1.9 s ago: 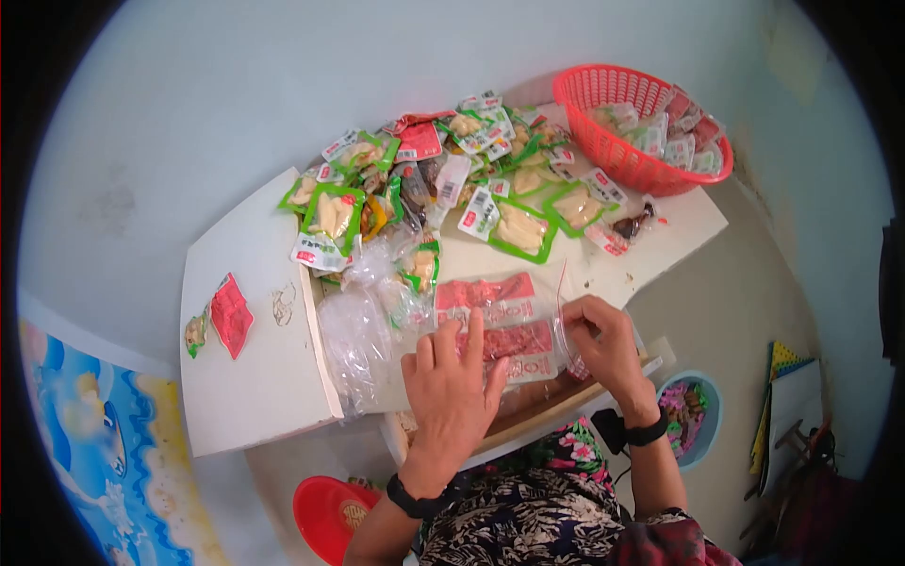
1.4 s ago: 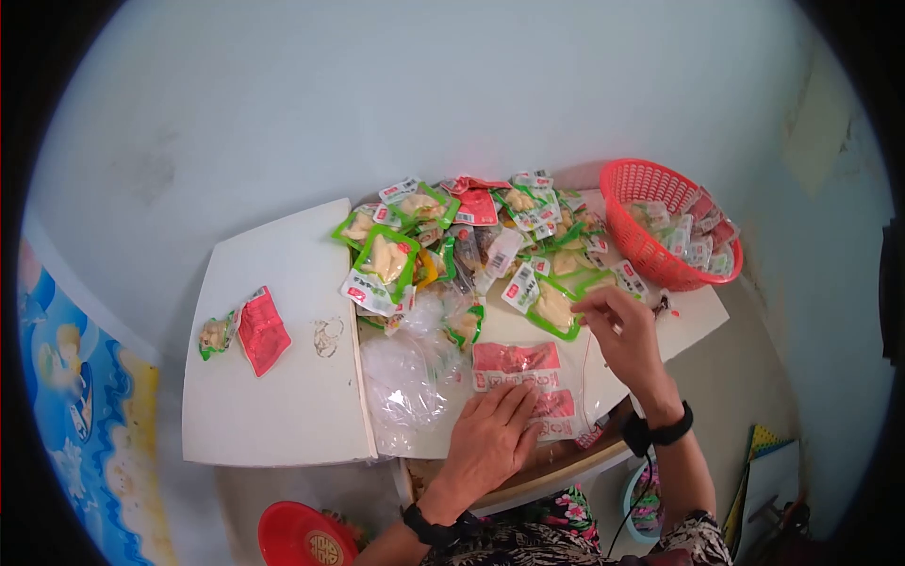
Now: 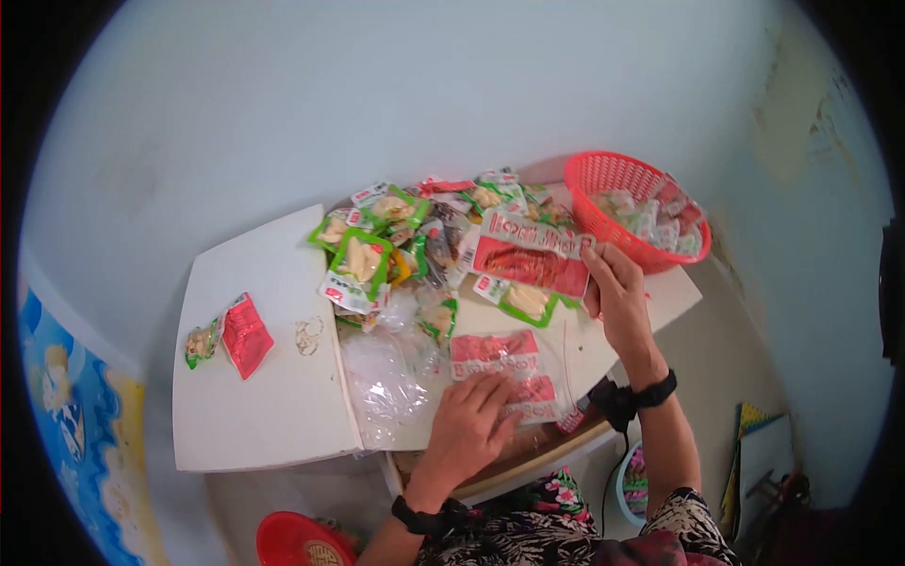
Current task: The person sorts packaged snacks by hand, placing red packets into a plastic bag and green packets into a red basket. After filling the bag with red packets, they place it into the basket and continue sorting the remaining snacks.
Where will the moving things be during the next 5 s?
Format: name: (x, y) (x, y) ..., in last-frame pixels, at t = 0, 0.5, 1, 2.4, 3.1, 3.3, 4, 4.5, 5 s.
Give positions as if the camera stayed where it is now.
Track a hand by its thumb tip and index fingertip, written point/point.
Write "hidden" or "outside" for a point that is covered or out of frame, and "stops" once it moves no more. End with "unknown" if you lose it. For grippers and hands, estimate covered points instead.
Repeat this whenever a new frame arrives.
clear zip bag of red packets: (509, 371) (509, 371) (509, 371) (517, 378) (513, 370) (530, 375) (522, 371) stops
red snack packet: (529, 255) (534, 392) (547, 404) (513, 366) (491, 357) stops
red snack packet: (246, 335) (246, 335) (246, 335) (246, 335) (246, 335) (246, 335) (246, 335) (244, 317) (276, 307)
left hand: (513, 414)/(512, 381) (509, 390)/(501, 368) (519, 398)/(517, 385) (579, 401)/(603, 371) (559, 390)/(568, 367) (528, 364)/(535, 337) (297, 244)/(302, 223) (270, 343)/(255, 335) (234, 317)/(241, 313)
right hand: (589, 249)/(588, 275) (592, 381)/(580, 397) (601, 396)/(592, 401) (558, 361)/(558, 351) (577, 366)/(571, 359) (604, 383)/(599, 379) (610, 435)/(609, 428) (608, 426)/(606, 421) (606, 428)/(607, 420)

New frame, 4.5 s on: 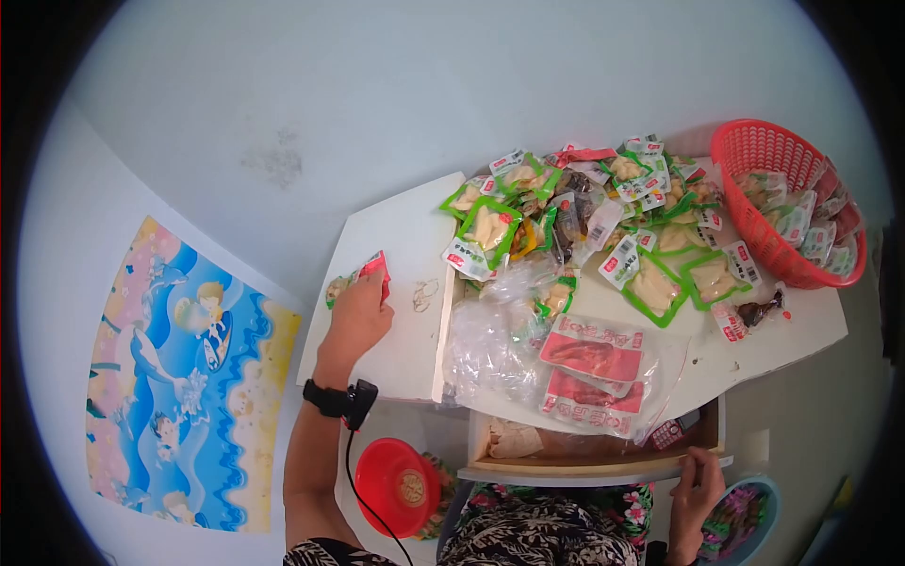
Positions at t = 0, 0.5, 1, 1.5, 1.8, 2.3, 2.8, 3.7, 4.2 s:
red snack packet: (373, 273) (396, 269) (558, 414) (599, 447) (613, 448) (623, 451) (668, 447) (660, 407) (592, 397)
left hand: (389, 298)/(378, 289) (352, 277)/(360, 273) (509, 375)/(520, 375) (571, 408)/(581, 407) (584, 410)/(592, 413) (599, 421)/(609, 418) (608, 418)/(608, 388) (641, 425)/(644, 420) (633, 438)/(637, 421)
right hand: (692, 460)/(692, 453) (686, 462)/(691, 454) (658, 452)/(653, 432) (656, 458)/(647, 460) (658, 463)/(655, 460) (655, 473)/(650, 464) (697, 474)/(694, 464) (683, 434)/(690, 423) (635, 423)/(638, 415)

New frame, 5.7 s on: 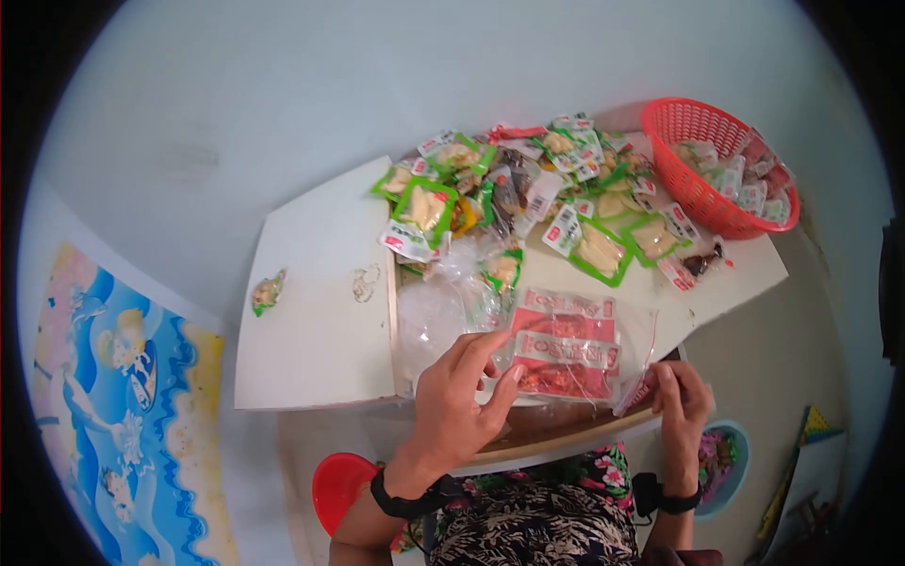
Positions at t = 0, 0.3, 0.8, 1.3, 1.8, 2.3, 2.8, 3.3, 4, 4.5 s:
red snack packet: (518, 132) (518, 132) (518, 132) (526, 131) (537, 156) (548, 206) (542, 178) (624, 256) (632, 300) (632, 300)
left hand: (512, 370)/(508, 333) (464, 299)/(460, 265) (440, 173)/(437, 162) (515, 137)/(513, 121) (532, 166)/(536, 154) (526, 201)/(551, 194) (529, 183)/(544, 171) (620, 274)/(631, 247) (638, 173)/(632, 161) (624, 135)/(619, 133)
right hand: (664, 370)/(653, 374) (671, 389)/(662, 395) (658, 420)/(659, 416) (664, 392)/(670, 388) (663, 392)/(668, 388) (667, 390)/(672, 389) (659, 400)/(663, 400) (667, 403)/(668, 405) (660, 398)/(664, 395) (671, 394)/(673, 386)

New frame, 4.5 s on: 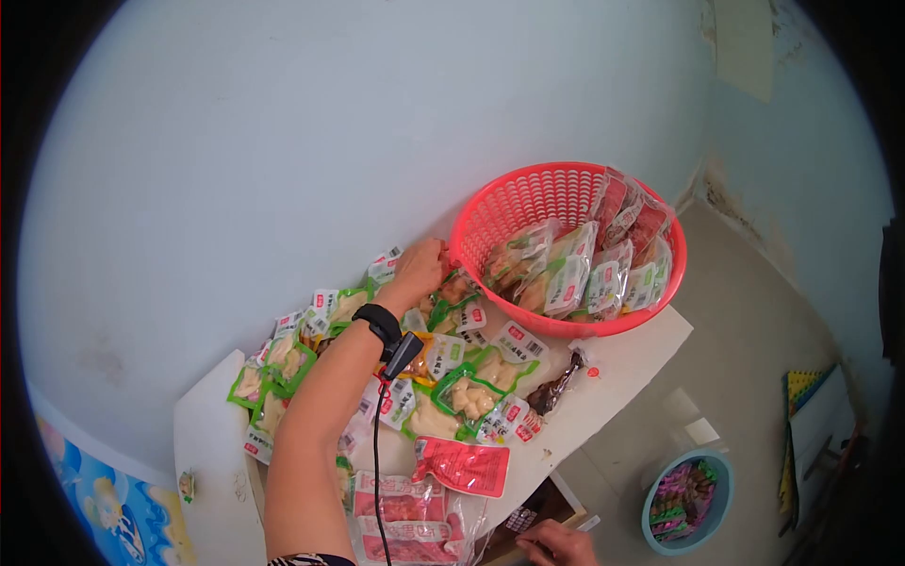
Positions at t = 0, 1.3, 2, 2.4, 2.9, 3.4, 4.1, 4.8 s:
red snack packet: (447, 260) (422, 264) (361, 452) outside outside outside outside (524, 538)
left hand: (445, 255)/(444, 251) (400, 261)/(412, 257) (304, 509)/(304, 508) outside outside outside outside (446, 563)/(443, 564)
right hand: (525, 547)/(528, 538) (528, 542)/(528, 533) (527, 543)/(527, 540) outside outside outside outside (561, 565)/outside

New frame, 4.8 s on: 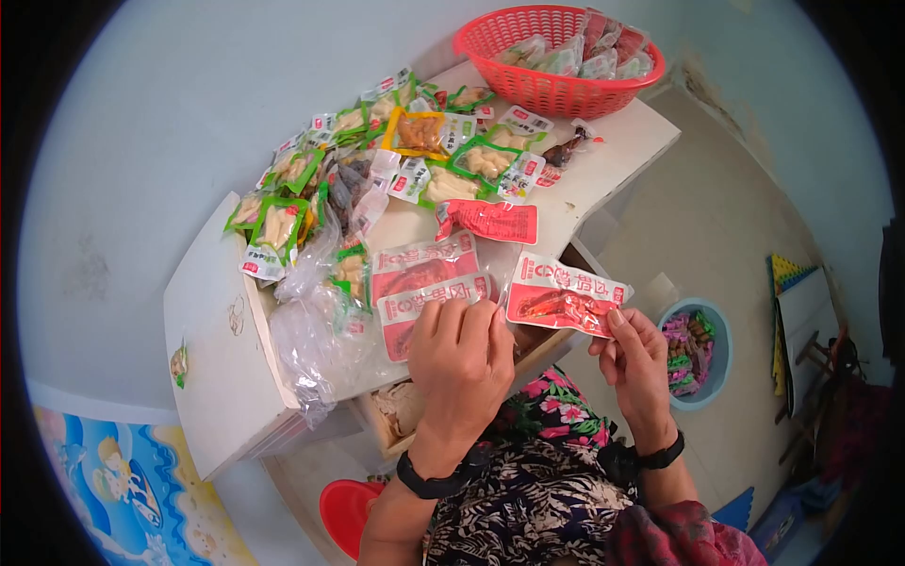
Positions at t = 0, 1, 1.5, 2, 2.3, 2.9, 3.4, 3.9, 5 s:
clear zip bag of red packets: (441, 286) (455, 304) (443, 306) (441, 305) (440, 305) (447, 307) (445, 303) (434, 305) (430, 314)
red snack packet: (488, 221) (488, 221) (488, 221) (488, 221) (482, 224) (511, 249) (595, 259) (563, 319) (428, 331)
red snack packet: (567, 296) (455, 281) (432, 283) (424, 278) stops
left hand: (494, 316)/(493, 310) (524, 348)/(525, 329) (504, 348)/(497, 334) (472, 335)/(468, 331) (467, 339)/(459, 333) (460, 338)/(456, 332) (463, 326)/(458, 319) (479, 333)/(471, 330) (494, 377)/(479, 350)
right hand: (619, 311)/(605, 326) (490, 293)/(503, 300) (490, 326)/(491, 315) (558, 304)/(559, 310) (545, 258)/(499, 227) (565, 271)/(556, 261) (648, 271)/(642, 263) (617, 323)/(616, 315) (500, 353)/(498, 356)

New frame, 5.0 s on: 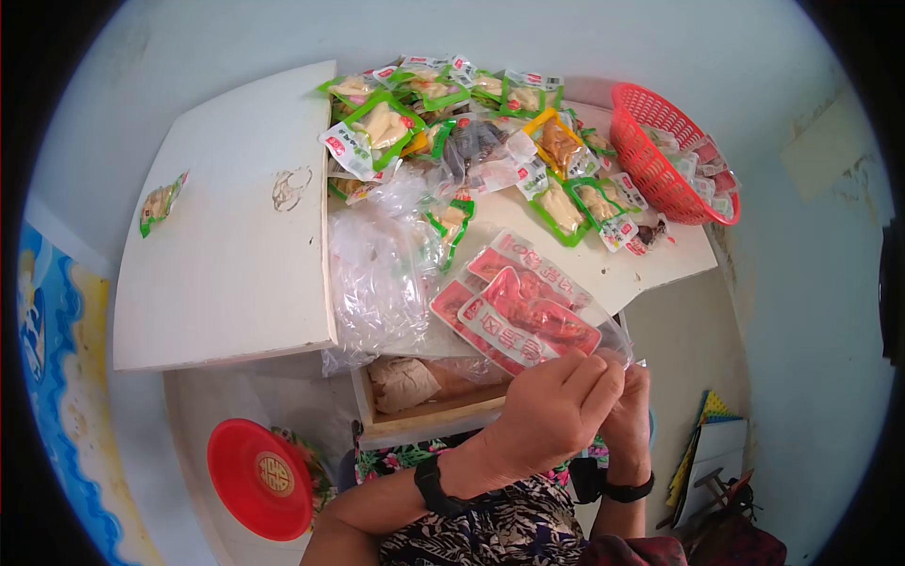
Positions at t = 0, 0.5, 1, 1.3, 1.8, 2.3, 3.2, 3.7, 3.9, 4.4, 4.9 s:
clear zip bag of red packets: (523, 308) (527, 304) (543, 307) (544, 306) (549, 295) (551, 301) (528, 310) (525, 308) (532, 310) (532, 324) (556, 292)
red snack packet: (526, 325) (546, 323) (667, 381) (595, 394) (587, 360) (619, 366) (519, 323) (493, 319) (502, 323) stops
left hand: (601, 392)/(616, 365) (594, 371)/(605, 350) (582, 334)/(583, 326) (579, 339)/(582, 329) (576, 321)/(569, 309) (586, 333)/(583, 322) (604, 389)/(619, 369) (602, 387)/(614, 366) (584, 407)/(597, 345) (525, 353)/(553, 306) (562, 361)/(556, 306)
right hand: (580, 372)/(575, 374) (602, 359)/(594, 366) (707, 367)/(702, 361) (606, 348)/(612, 332) (617, 394)/(632, 361) (662, 393)/(658, 388) (576, 344)/(586, 327) (568, 358)/(562, 331) (584, 363)/(578, 342) (549, 423)/(550, 397) (555, 327)/(575, 286)

